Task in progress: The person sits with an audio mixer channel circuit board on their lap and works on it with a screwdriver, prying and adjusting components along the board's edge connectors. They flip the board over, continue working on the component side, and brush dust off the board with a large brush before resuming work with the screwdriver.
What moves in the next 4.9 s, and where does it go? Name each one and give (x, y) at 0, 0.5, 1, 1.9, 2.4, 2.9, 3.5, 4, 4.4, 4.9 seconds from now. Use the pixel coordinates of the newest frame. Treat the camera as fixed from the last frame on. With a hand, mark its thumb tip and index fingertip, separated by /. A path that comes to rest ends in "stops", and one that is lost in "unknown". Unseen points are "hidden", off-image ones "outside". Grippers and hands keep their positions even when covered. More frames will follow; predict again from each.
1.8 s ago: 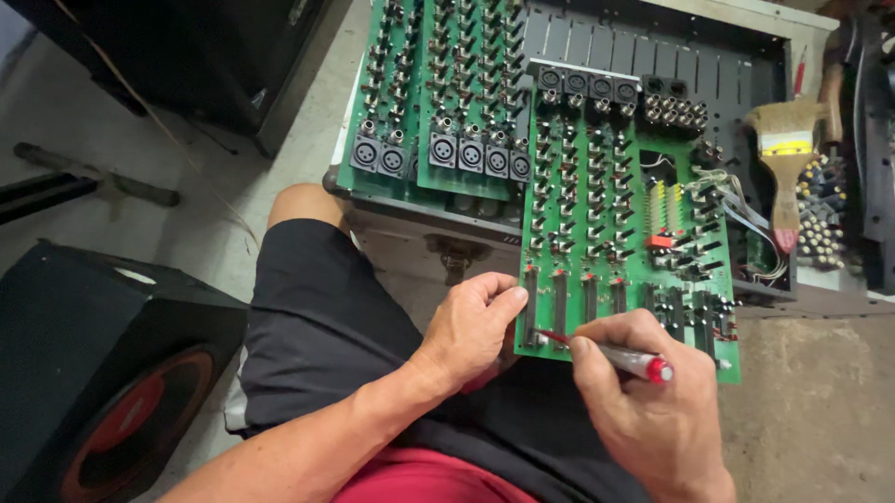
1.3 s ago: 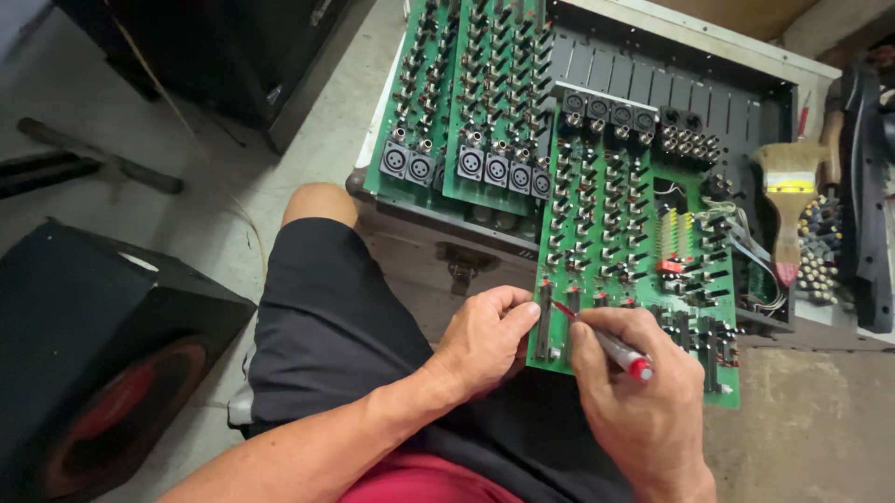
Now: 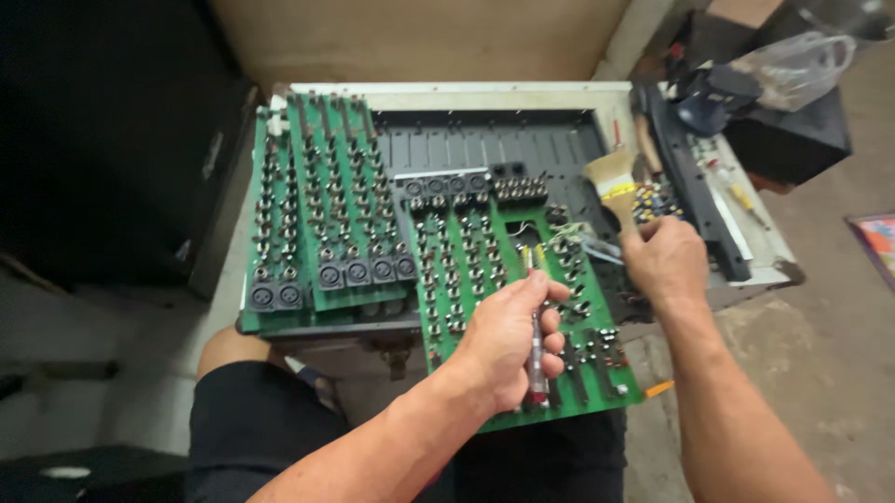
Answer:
clear and red tester screwdriver: (536, 340) (385, 373) (434, 422) (428, 443) (432, 441) stops
wooden paintbrush with red tip: (620, 198) (654, 206) (533, 363) (508, 361) (486, 388) (569, 362) (539, 349) (609, 343) (616, 363) (584, 360)
left hand: (537, 276)/(558, 296) (417, 348)/(426, 361) (453, 385)/(460, 406) (441, 390)/(453, 405) (440, 386)/(451, 404) (435, 381)/(452, 401) (450, 392)/(456, 404) (454, 389)/(458, 402) stops
right hand: (627, 232)/(640, 237) (712, 277)/(711, 271) (575, 361)/(588, 321) (502, 380)/(503, 370) (491, 422)/(482, 394) (588, 349)/(587, 330) (541, 333)/(550, 330) (609, 325)/(619, 320) (617, 330)/(622, 331) (579, 320)/(587, 326)

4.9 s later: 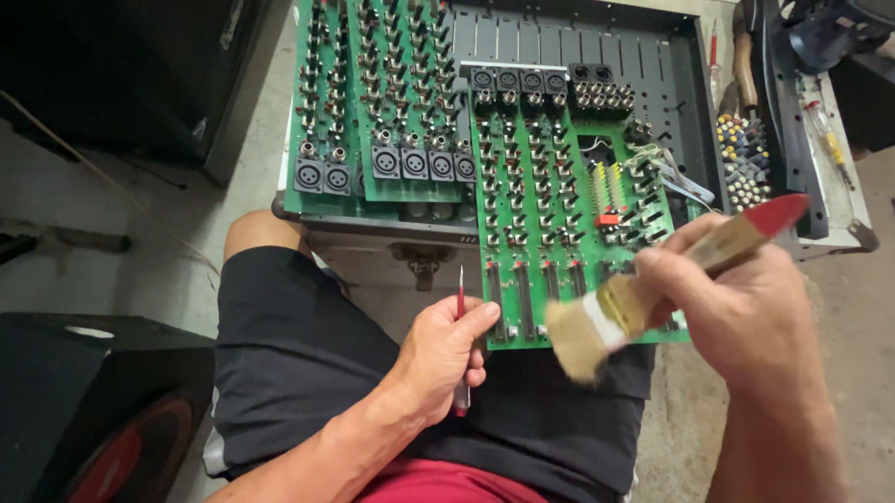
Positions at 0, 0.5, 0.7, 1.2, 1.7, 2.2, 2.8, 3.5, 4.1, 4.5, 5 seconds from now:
clear and red tester screwdriver: (461, 347) (482, 319) (491, 307) (489, 311) (516, 337) (546, 365) (546, 363) (547, 360) (572, 369) (571, 365) (569, 362)
wooden paintbrush with red tip: (650, 293) (723, 263) (683, 287) (659, 283) (760, 302) (699, 308) (723, 280) (757, 348) (753, 287) (771, 329) (829, 307)
left hand: (491, 308)/(493, 319) (528, 355)/(479, 263) (527, 354)/(500, 274) (525, 354)/(498, 273) (525, 363)/(515, 290) (548, 360)/(550, 325) (546, 358)/(549, 322) (547, 355)/(550, 320) (546, 356)/(566, 319) (544, 353)/(561, 319) (552, 352)/(562, 322)
right hand: (651, 253)/(656, 260) (766, 239)/(754, 234) (716, 270)/(713, 266) (692, 265)/(687, 266) (815, 271)/(811, 274) (718, 272)/(710, 283) (744, 264)/(747, 260) (766, 318)/(764, 323) (781, 264)/(773, 266) (776, 286)/(772, 301) (882, 275)/(874, 280)

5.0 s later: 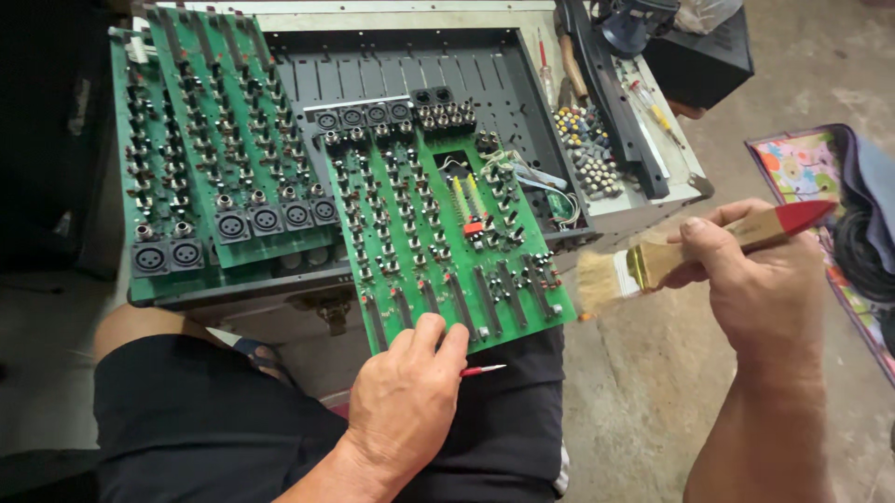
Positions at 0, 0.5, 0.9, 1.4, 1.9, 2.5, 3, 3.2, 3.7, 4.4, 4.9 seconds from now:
clear and red tester screwdriver: (473, 372) (465, 371) (465, 369) (469, 365) (475, 365) (470, 366) (464, 362) (388, 322) (385, 297) (383, 283) (460, 297)
wooden paintbrush with red tip: (671, 260) (602, 223) (535, 218) (638, 196) (535, 227) (492, 214) (481, 215) (537, 190) (550, 227) (667, 180) (622, 146)
left hand: (456, 366)/(458, 335) (470, 362)/(453, 344) (469, 364)/(452, 345) (466, 361)/(452, 347) (460, 363)/(451, 351) (447, 363)/(445, 343) (452, 357)/(441, 344) (411, 316)/(391, 287) (403, 303)/(392, 283) (424, 284)/(418, 277) (496, 306)/(492, 317)
right hand: (699, 223)/(697, 229) (614, 227)/(620, 210) (558, 215)/(555, 193) (648, 188)/(650, 177) (554, 219)/(551, 204) (526, 208)/(522, 182) (497, 195)/(500, 182) (571, 172)/(577, 161) (584, 215)/(590, 205) (682, 192)/(705, 181) (610, 186)/(621, 163)

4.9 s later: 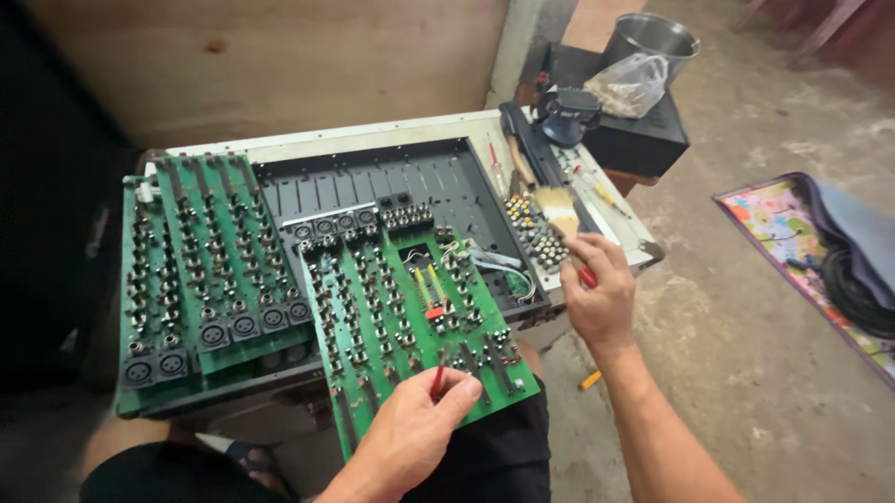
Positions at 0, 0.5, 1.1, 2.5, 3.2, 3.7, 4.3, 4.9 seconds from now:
green mixer circuit board with faders: (406, 316) (406, 316) (406, 316) (390, 334) (394, 332) (391, 336) (394, 345) (393, 344)
clear and red tester screwdriver: (438, 381) (422, 374) (386, 432) (573, 380) (592, 406) (601, 437) (594, 465) (594, 465)
wooden paintbrush with red tip: (566, 228) (530, 208) (514, 232) stops
left hand: (471, 388)/(472, 399) (441, 365)/(462, 392) (345, 382)/(410, 373) (317, 419)/(348, 406) outside (492, 449)/(507, 455) (498, 444)/(519, 448) (494, 442)/(518, 447)
right hand: (566, 263)/(570, 241) (521, 236)/(526, 220) (423, 493)/(433, 434) (583, 375)/(566, 353) (559, 381)/(569, 378) (563, 410)/(564, 399) (539, 438)/(543, 429) (537, 433)/(544, 424)

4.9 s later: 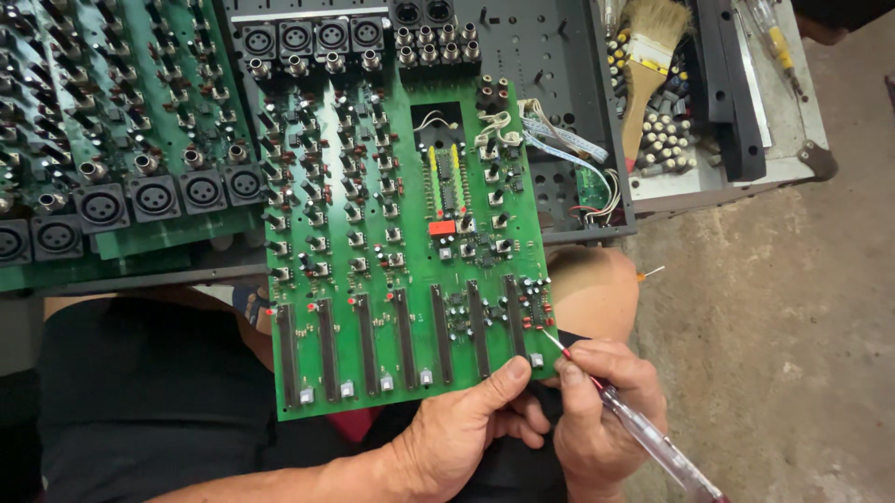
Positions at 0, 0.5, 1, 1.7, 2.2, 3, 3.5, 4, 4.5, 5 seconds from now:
clear and red tester screwdriver: (636, 422) (630, 429) (637, 432) (615, 414) (634, 391) (634, 300) (632, 301) (639, 338) (636, 331) (632, 415)
right hand: (572, 362)/(584, 356) (563, 362)/(576, 357) (576, 364)/(592, 361) (559, 357)/(568, 346) (575, 350)/(579, 340) (580, 300)/(576, 303) (576, 299)/(575, 303) (584, 326)/(581, 323) (584, 321)/(581, 316) (578, 359)/(602, 363)

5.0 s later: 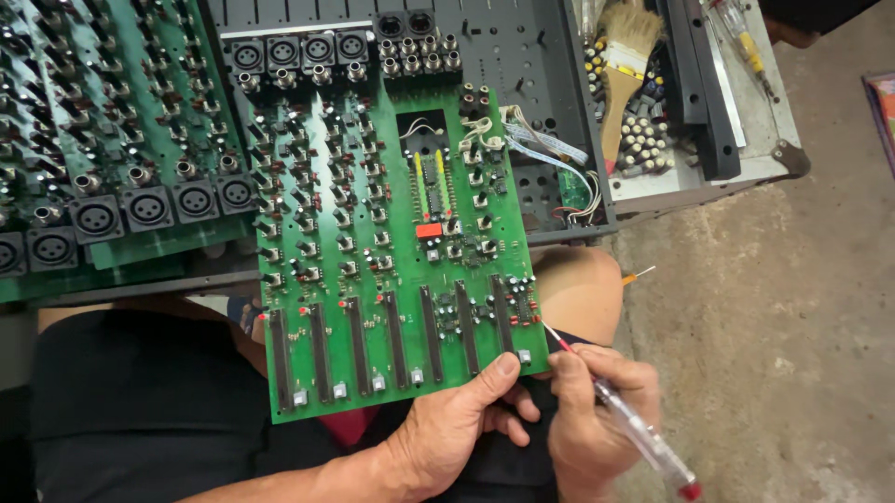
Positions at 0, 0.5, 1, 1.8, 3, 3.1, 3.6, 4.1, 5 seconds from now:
clear and red tester screwdriver: (621, 411) (584, 423) (571, 421) (602, 408) (584, 424) (581, 423) (602, 405) (656, 301) (641, 287)
right hand: (568, 357)/(591, 360) (553, 372)/(577, 362) (546, 363)/(559, 363) (566, 361)/(574, 358) (559, 370)/(574, 369) (555, 366)/(567, 366) (570, 356)/(575, 363) (637, 296)/(617, 285) (603, 282)/(595, 287)

